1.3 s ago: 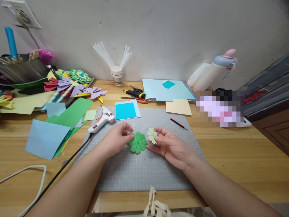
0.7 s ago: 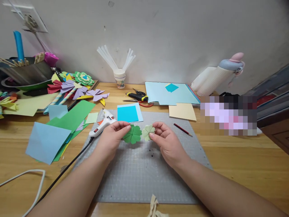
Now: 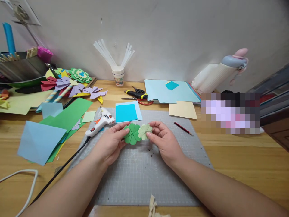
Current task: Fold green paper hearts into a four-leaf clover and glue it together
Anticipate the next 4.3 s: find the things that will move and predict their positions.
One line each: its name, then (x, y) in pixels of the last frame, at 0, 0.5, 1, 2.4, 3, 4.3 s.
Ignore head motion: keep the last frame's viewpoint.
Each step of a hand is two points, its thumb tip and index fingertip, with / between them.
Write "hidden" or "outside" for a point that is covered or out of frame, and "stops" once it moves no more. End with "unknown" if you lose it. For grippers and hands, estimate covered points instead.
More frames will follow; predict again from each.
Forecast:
large dark green paper clover: (133, 134) (133, 133) (135, 137) (135, 138) (136, 139) (139, 139)
small pale green paper clover: (145, 131) (143, 135) (140, 139) (139, 139) (138, 140) (141, 140)
left hand: (131, 130)/(132, 124) (131, 130)/(131, 125) (133, 133)/(134, 127) (129, 129)/(134, 128) (141, 138)/(137, 128) (144, 137)/(138, 130)
right hand: (147, 133)/(149, 126) (146, 134)/(148, 129) (143, 137)/(145, 134) (143, 137)/(145, 134) (144, 137)/(144, 134) (147, 132)/(147, 139)

